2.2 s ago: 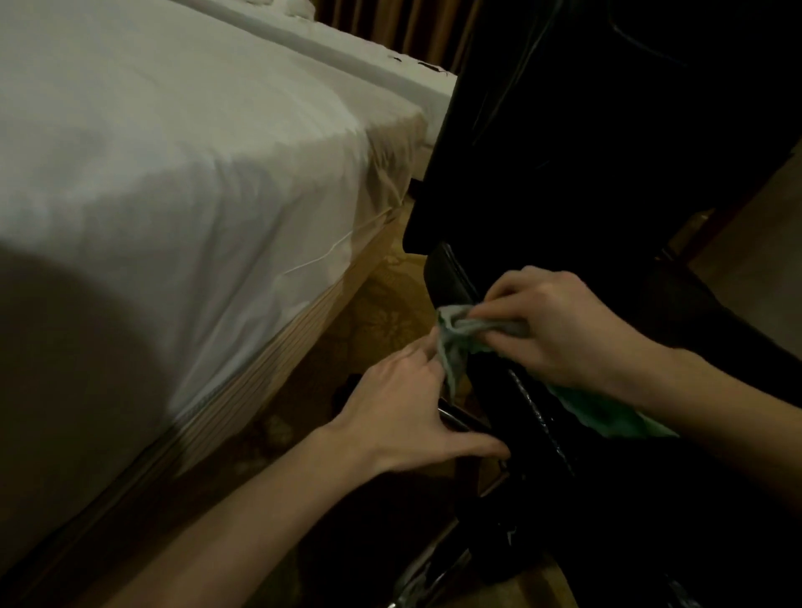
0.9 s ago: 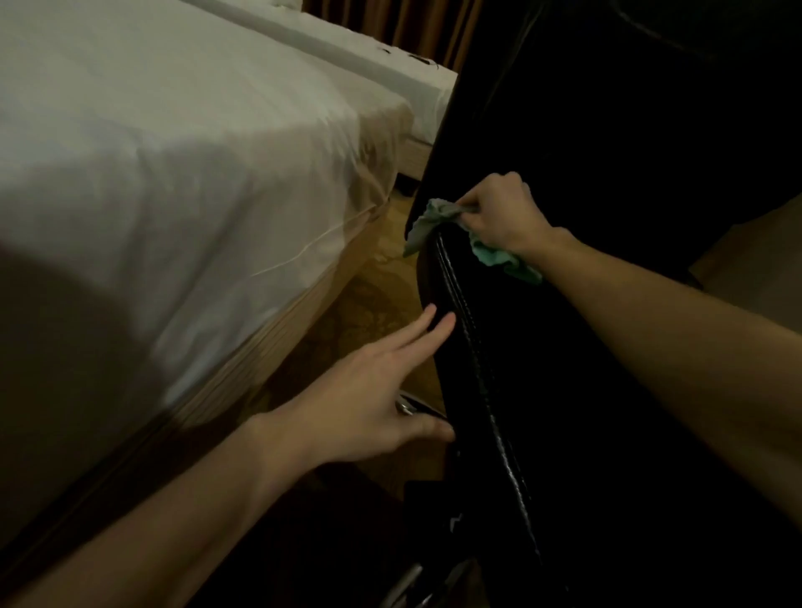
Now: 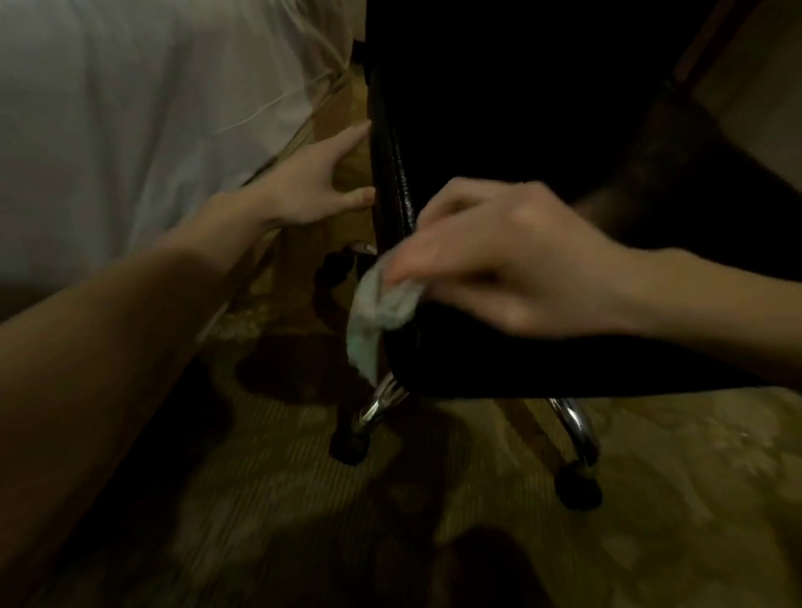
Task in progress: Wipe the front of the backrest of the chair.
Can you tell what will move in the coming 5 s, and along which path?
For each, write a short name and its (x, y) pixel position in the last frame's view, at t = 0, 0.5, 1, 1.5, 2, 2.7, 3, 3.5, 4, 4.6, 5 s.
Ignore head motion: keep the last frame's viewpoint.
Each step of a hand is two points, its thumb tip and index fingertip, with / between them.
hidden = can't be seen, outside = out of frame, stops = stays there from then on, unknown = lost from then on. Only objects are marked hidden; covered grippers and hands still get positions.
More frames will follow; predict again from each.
green and grey cleaning cloth: (380, 311) (606, 365) (700, 155) (569, 84) (515, 90) outside outside outside outside outside outside
black leather swivel chair: (539, 138) (587, 124) (587, 99) (583, 24) outside outside outside outside (516, 14) (518, 26) (515, 17)
left hand: (376, 190)/(366, 122) (464, 127)/(458, 113) (569, 175)/(551, 109) (589, 201)/(562, 131) (550, 94)/(504, 81) outside outside outside outside outside outside
right hand: (420, 278)/(383, 269) (658, 350)/(631, 327) (725, 142)/(712, 122) (590, 65)/(580, 53) (503, 57)/(493, 54) outside outside outside outside outside outside

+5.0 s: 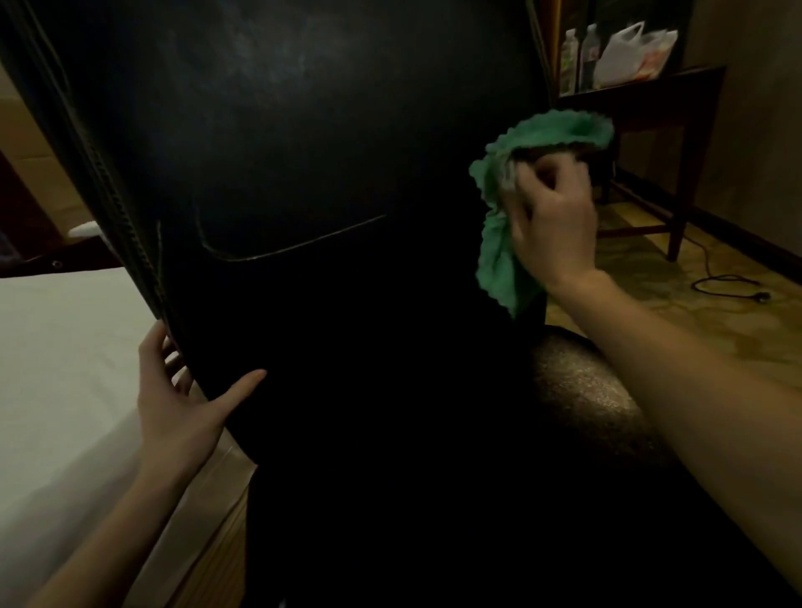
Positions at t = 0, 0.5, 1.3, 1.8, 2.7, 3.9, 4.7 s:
green and grey cleaning cloth: (520, 194) (295, 234) (206, 161) (203, 400) (213, 357) (101, 87) (70, 15)
black leather swivel chair: (401, 382) (387, 382) (353, 370) (353, 365) (354, 361) (326, 325) (292, 334)
left hand: (252, 375)/(183, 317) (256, 369)/(184, 314) (251, 374)/(164, 313) (245, 371)/(181, 319) (257, 378)/(196, 324) (252, 369)/(182, 306) (231, 385)/(140, 325)
right hand: (510, 191)/(516, 174) (336, 260)/(304, 239) (206, 156)/(180, 117) (260, 382)/(210, 375) (229, 359)/(221, 319) (67, 58)/outside outside

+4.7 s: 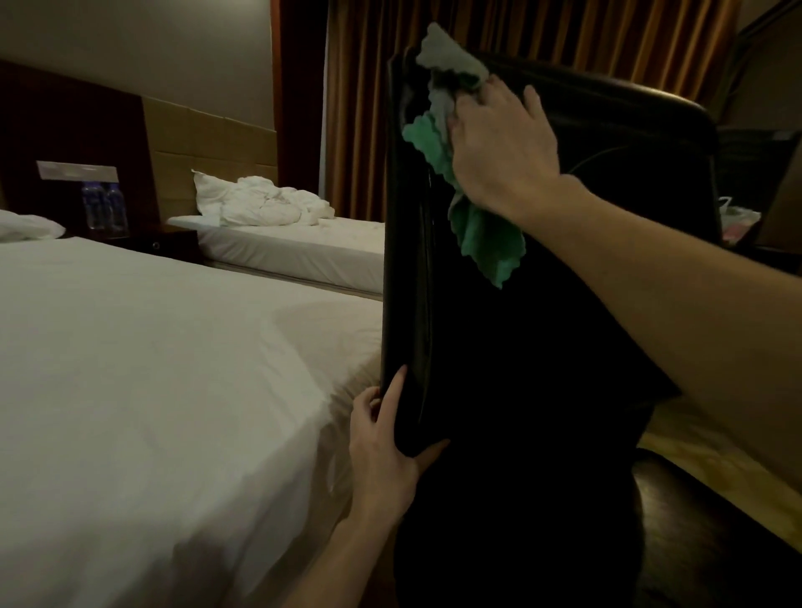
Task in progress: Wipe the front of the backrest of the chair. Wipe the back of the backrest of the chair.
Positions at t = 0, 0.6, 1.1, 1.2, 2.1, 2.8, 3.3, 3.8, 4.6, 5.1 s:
green and grey cleaning cloth: (451, 150) (424, 143) (606, 150) (563, 174) (793, 227) (734, 314) (745, 259) outside (680, 138) (643, 119)
black leather swivel chair: (533, 414) (530, 409) (539, 401) (537, 400) (545, 397) (557, 404) (557, 402) (559, 397) (561, 397) (563, 391)
left hand: (451, 436)/(404, 367) (445, 437)/(402, 368) (454, 438)/(406, 366) (452, 441)/(405, 367) (439, 425)/(413, 355) (461, 432)/(402, 358) (459, 429)/(400, 360) (470, 427)/(406, 356) (462, 425)/(408, 355) (465, 436)/(414, 360)
right hand: (456, 123)/(458, 107) (430, 163)/(427, 112) (594, 174)/(593, 166) (538, 195)/(534, 188) (792, 222)/(789, 214) (753, 217)/(735, 214) (712, 217)/(705, 223) (748, 139)/(745, 140) (631, 141)/(648, 84) (611, 120)/(616, 89)

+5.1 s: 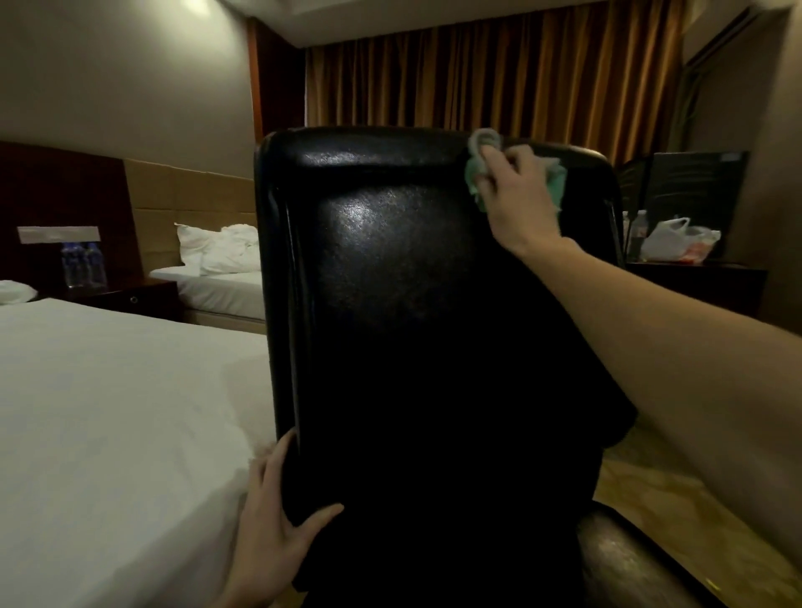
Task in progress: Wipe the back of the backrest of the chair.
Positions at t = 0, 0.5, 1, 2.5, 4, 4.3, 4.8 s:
green and grey cleaning cloth: (511, 173) (322, 139) (395, 130) (346, 444) outside (571, 603) outside
black leather swivel chair: (451, 451) (420, 450) (414, 448) (412, 520) (445, 578) (454, 560) (494, 517)
left hand: (342, 510)/(296, 428) (331, 520)/(277, 438) (335, 500)/(282, 431) (303, 500)/(315, 465) (316, 525)/(274, 457) (315, 515)/(274, 451) (367, 472)/(354, 434)
right hand: (480, 176)/(484, 147) (237, 159)/(231, 140) (362, 127)/(354, 129) (340, 507)/(337, 488) outside outside/(557, 583) outside

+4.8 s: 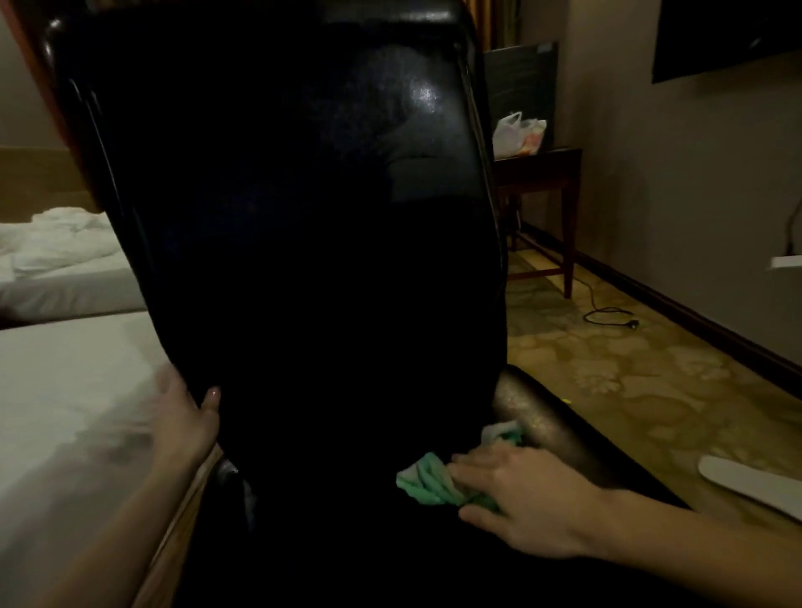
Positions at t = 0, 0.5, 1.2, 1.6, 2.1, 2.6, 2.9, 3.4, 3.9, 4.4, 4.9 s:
green and grey cleaning cloth: (449, 474) (565, 473) outside (712, 223) outside (682, 311) (681, 201) (718, 347) (657, 392) (660, 136) (684, 330)
black leather swivel chair: (357, 395) (466, 360) (532, 359) (523, 363) (517, 355) (494, 357) (492, 364) (497, 367) (495, 364) (499, 359) (507, 364)
left hand: (214, 394)/(194, 364) (490, 416)/(451, 382) (691, 519)/(571, 423) (661, 522)/(572, 423) (652, 510)/(562, 421) (638, 491)/(548, 414) (634, 489)/(551, 414) (632, 490)/(546, 416) (632, 493)/(544, 417) (640, 498)/(552, 416) (644, 513)/(554, 431)
right hand: (460, 503)/(433, 460) (583, 487)/(551, 480) outside (733, 235)/(734, 236) outside (684, 335)/(672, 336) (695, 200)/(689, 201) (710, 333)/(691, 333) (656, 383)/(649, 384) (696, 98)/(680, 96) (694, 346)/(688, 298)

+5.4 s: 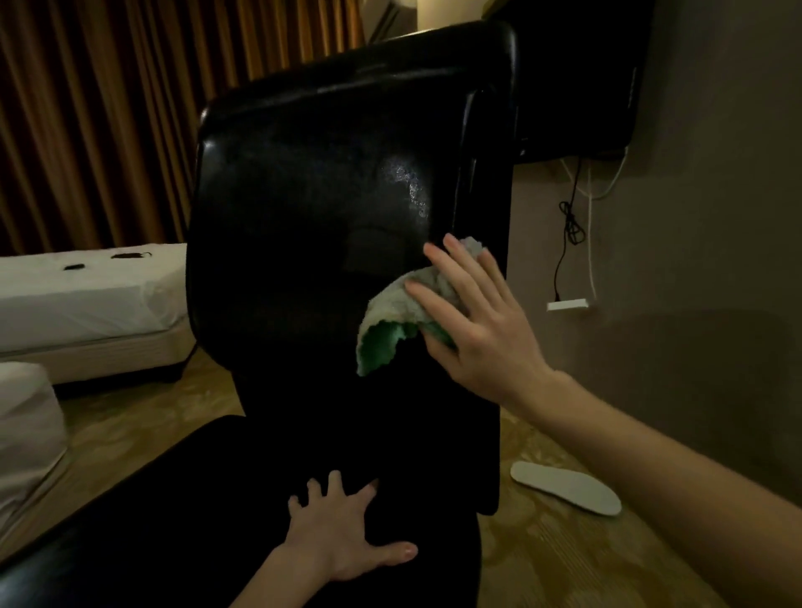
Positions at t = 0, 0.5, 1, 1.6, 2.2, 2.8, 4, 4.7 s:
green and grey cleaning cloth: (407, 307) (444, 302) (491, 556) outside (651, 600) (634, 458) outside outside
black leather swivel chair: (345, 407) (357, 451) (332, 499) (323, 535) (387, 527) (401, 569) outside outside
left hand: (425, 546)/(379, 471) (414, 606)/(391, 496) outside/(396, 587) (357, 587)/(373, 562) outside/(474, 537) outside outside outside
right hand: (423, 319)/(416, 276) (460, 302)/(450, 268) (492, 574)/(475, 528) outside (681, 540)/(669, 500) (655, 399)/(667, 366) outside outside

